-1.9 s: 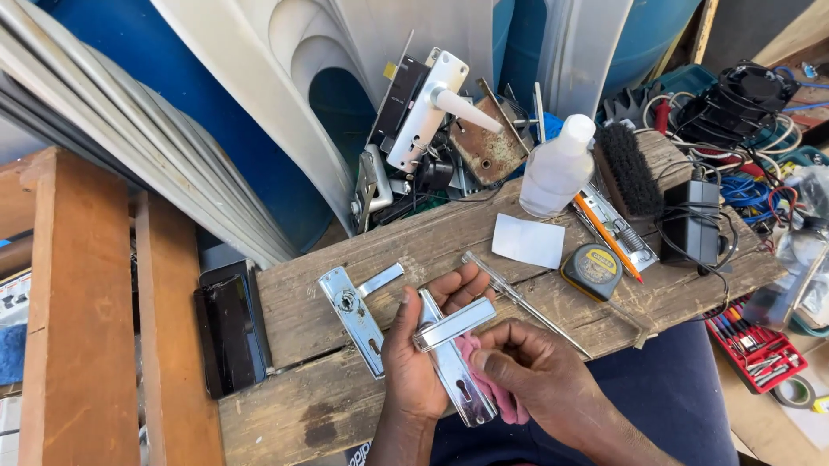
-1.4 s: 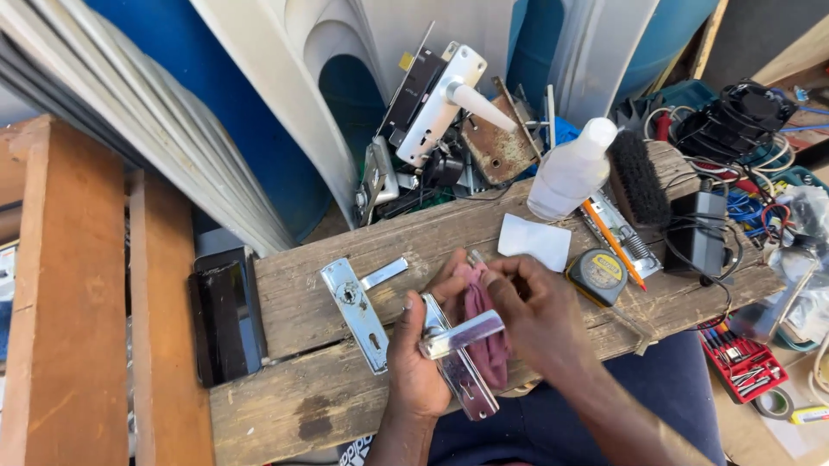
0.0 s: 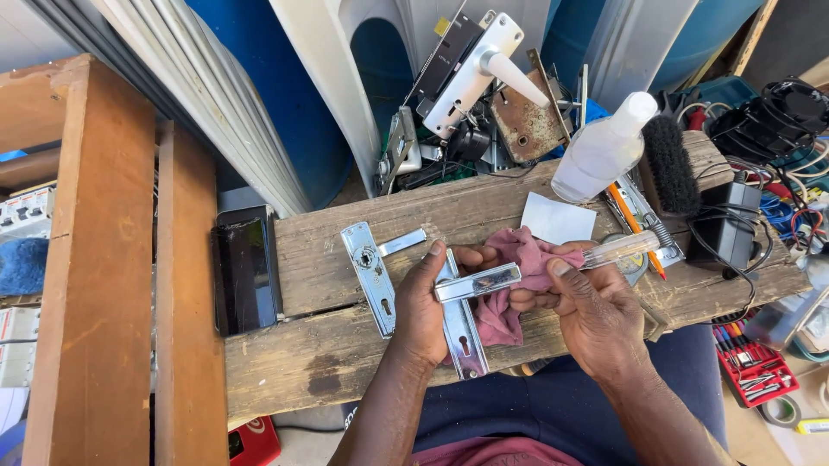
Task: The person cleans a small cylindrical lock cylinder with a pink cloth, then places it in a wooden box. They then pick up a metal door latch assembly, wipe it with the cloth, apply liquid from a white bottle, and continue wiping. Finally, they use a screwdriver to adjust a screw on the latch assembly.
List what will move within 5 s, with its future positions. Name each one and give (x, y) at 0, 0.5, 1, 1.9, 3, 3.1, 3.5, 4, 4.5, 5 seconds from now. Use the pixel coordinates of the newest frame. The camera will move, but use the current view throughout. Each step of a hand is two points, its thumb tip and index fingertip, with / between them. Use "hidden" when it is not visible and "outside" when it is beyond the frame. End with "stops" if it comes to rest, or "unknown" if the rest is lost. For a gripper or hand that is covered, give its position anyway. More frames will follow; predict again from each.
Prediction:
chrome door handle with backplate: (457, 312) (459, 310) (458, 310) (458, 306) (458, 306) (458, 304) (460, 302) (456, 301) (457, 299) (457, 294)
pink cloth: (516, 274) (513, 279) (517, 276) (527, 288) (513, 295) (502, 295) (495, 296) (485, 301) stops
clear-handled screwdriver: (574, 263) (567, 273) (572, 271) (579, 284) (533, 235) stops
right hand: (558, 270)/(549, 259) (546, 272)/(539, 259) (554, 273)/(545, 256) (559, 284)/(550, 285) (524, 323)/(517, 320) (489, 330)/(482, 326) (476, 297)/(484, 309) (465, 302)/(470, 313) (464, 310)/(467, 304) (472, 299)/(466, 289)

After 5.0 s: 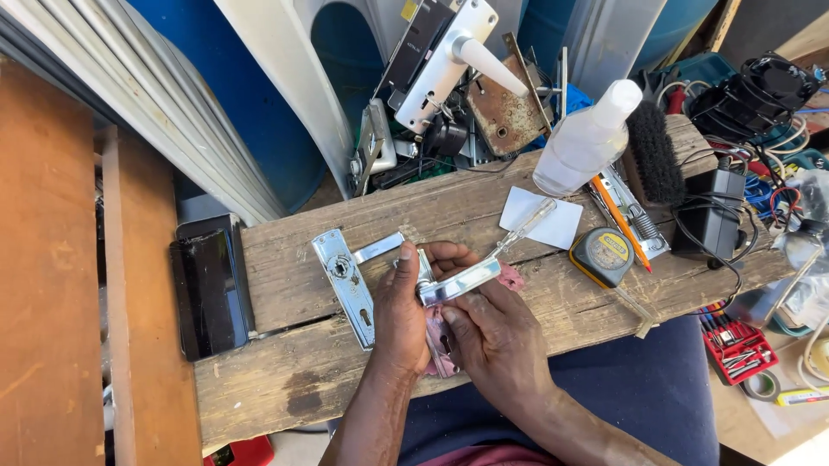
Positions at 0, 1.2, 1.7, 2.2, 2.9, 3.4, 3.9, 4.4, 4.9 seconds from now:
chrome door handle with backplate: (435, 306) (438, 311) (453, 325) stops
pink cloth: (473, 308) (499, 291) (513, 313) (487, 311) (471, 269) (485, 291) (500, 296) stops
clear-handled screwdriver: (510, 238) (510, 238) (510, 238) (510, 238) (510, 238) (510, 238) (500, 250) (535, 234) (517, 351)
left hand: (409, 246)/(461, 254) (401, 253)/(463, 248) (408, 261)/(464, 257) (431, 257)/(441, 280) (434, 252)/(452, 276) (433, 255)/(441, 286) (429, 260)/(441, 290) (415, 263)/(436, 281) (423, 261)/(434, 283)
right hand: (451, 310)/(445, 298) (455, 334)/(450, 322) (517, 319)/(514, 314) (474, 290)/(459, 262) (465, 256)/(467, 263) (503, 252)/(478, 239) (505, 271)/(483, 245) (559, 241)/(538, 223) (534, 354)/(505, 324)

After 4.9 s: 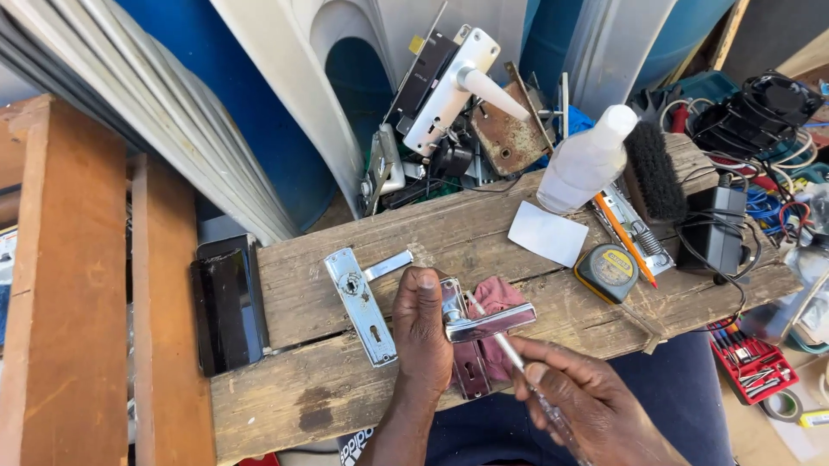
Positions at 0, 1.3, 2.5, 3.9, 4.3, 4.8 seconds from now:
right hand: (538, 370)/(509, 340) (519, 368)/(497, 333) (514, 357)/(491, 333) (521, 369)/(498, 334) (515, 357)/(497, 332) (525, 362)/(513, 318)

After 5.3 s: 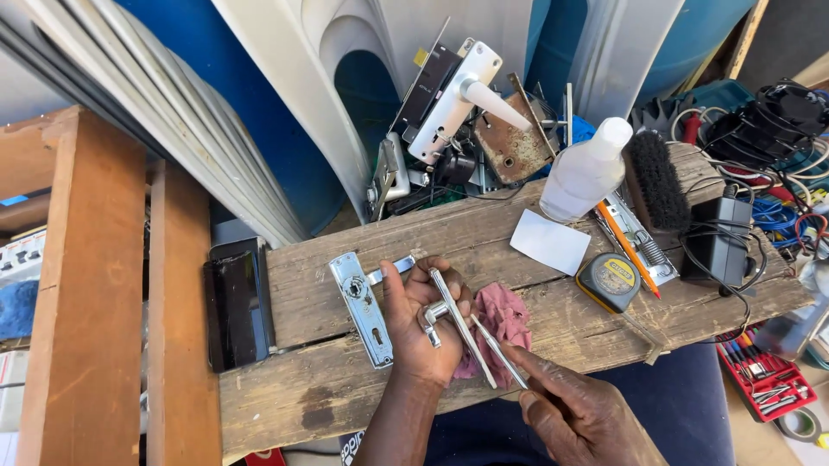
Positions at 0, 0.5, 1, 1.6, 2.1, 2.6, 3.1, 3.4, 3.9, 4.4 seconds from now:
chrome door handle with backplate: (459, 326) (452, 303) stops
clear-handled screwdriver: (523, 382) (530, 396) (531, 405) (530, 405) (528, 405) (527, 403) (526, 409) (529, 412) (531, 412) (530, 342)
left hand: (383, 268)/(445, 270) (365, 256)/(433, 242) (372, 255)/(429, 251) (377, 252)/(430, 250) (382, 250)/(434, 250) (386, 249)/(436, 249) (383, 248)/(433, 250) stops
right hand: (531, 398)/(509, 345) (539, 415)/(518, 362) (536, 419)/(507, 366) (534, 413)/(507, 366) (531, 411)/(505, 362) (529, 406)/(501, 356) (529, 416)/(502, 365) (533, 418)/(505, 367) (530, 418)/(504, 367) (519, 337)/(518, 273)

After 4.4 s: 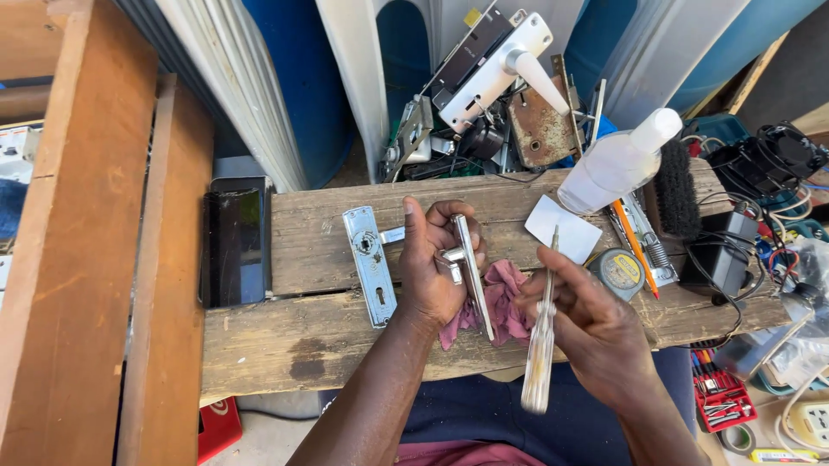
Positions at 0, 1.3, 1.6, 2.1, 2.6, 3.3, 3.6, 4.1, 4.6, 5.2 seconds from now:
clear-handled screwdriver: (544, 321) (537, 233) (534, 244) (545, 245) (541, 252) (548, 252) (556, 252) (554, 260) (549, 262) (564, 264)
left hand: (406, 205)/(468, 214) (407, 207)/(483, 209) (411, 206)/(482, 210) (415, 205)/(482, 211) (419, 204)/(482, 211) (426, 203)/(485, 212) stops
right hand: (535, 314)/(541, 252) (508, 273)/(500, 288) (506, 282)/(498, 299) (515, 279)/(503, 294) (514, 293)/(506, 310) (518, 287)/(508, 304) (523, 286)/(510, 305) (522, 295)/(510, 313) (523, 298)/(510, 311) (529, 297)/(512, 310)

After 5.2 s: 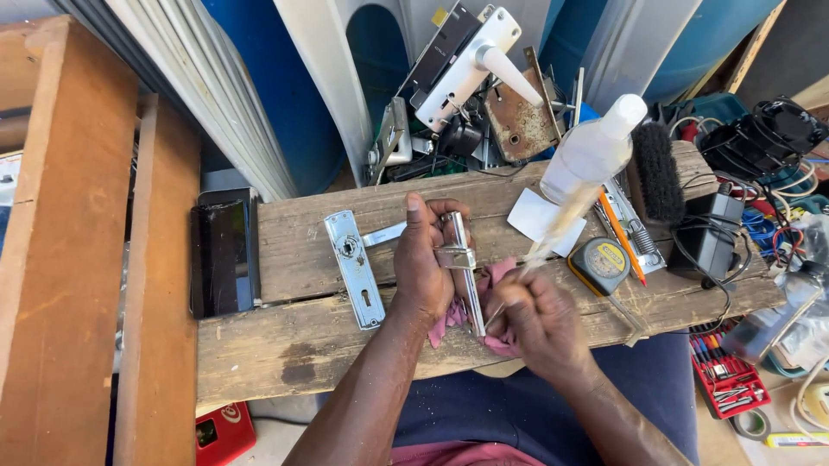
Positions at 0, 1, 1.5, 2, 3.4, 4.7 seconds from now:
clear-handled screwdriver: (538, 256) (533, 255) (532, 252) (530, 259) (531, 259) (561, 247)
right hand: (503, 291)/(490, 305) (501, 294)/(492, 303) (499, 293)/(490, 304) (500, 297)/(494, 309) (502, 295)/(493, 309) (521, 271)/(502, 292)

